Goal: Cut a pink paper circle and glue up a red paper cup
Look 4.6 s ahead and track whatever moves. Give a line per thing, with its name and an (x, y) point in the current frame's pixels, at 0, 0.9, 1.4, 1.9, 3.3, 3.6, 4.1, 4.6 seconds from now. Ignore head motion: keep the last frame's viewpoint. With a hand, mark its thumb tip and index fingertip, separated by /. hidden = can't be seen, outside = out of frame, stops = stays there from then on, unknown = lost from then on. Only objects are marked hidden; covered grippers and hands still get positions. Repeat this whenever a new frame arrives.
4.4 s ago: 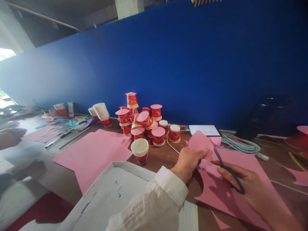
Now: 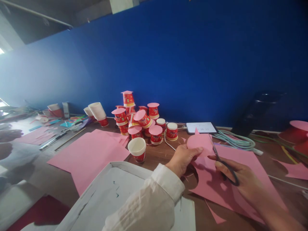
left hand: (207, 147)/(197, 152) (206, 146)/(197, 150) (205, 144)/(194, 150) (200, 138)/(192, 148) (204, 144)/(196, 148) (204, 143)/(196, 148) (202, 140)/(194, 148) (202, 143)/(195, 149)
right hand: (214, 160)/(210, 158) (213, 162)/(209, 159) (213, 162)/(210, 159) (212, 161)/(208, 158) (211, 165)/(208, 159) (211, 163)/(208, 159) (211, 163)/(207, 159) (209, 165)/(205, 160)

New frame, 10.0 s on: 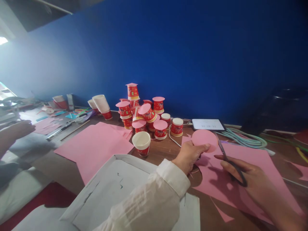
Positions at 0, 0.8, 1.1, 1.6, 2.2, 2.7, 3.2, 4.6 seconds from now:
black-handled scissors: (227, 159) (227, 159) (227, 160) (228, 159) (227, 159) (227, 158) (257, 155) (227, 157)
right hand: (219, 162)/(215, 157) (219, 161)/(215, 157) (219, 162)/(216, 157) (220, 161)/(216, 157) (220, 161)/(217, 158) (219, 159)/(215, 155) (240, 150)/(229, 150) (221, 155)/(215, 154)

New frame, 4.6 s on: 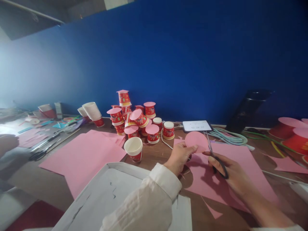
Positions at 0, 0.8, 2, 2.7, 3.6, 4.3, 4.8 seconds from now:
left hand: (202, 145)/(193, 149) (199, 145)/(194, 149) (200, 144)/(193, 149) (199, 143)/(191, 148) (195, 145)/(191, 148) (195, 144)/(191, 148) (198, 144)/(189, 144)

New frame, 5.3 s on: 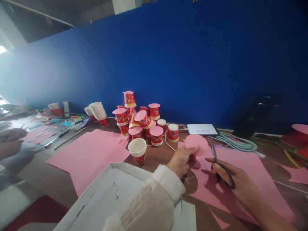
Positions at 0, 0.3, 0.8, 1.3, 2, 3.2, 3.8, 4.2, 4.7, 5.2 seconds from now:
left hand: (202, 146)/(193, 148) (201, 145)/(192, 149) (202, 145)/(192, 149) (201, 149)/(195, 147) (202, 148)/(198, 147) (205, 151)/(199, 149) (205, 152)/(199, 148) (207, 149)/(199, 148) (205, 152)/(199, 149) (205, 151)/(197, 149)

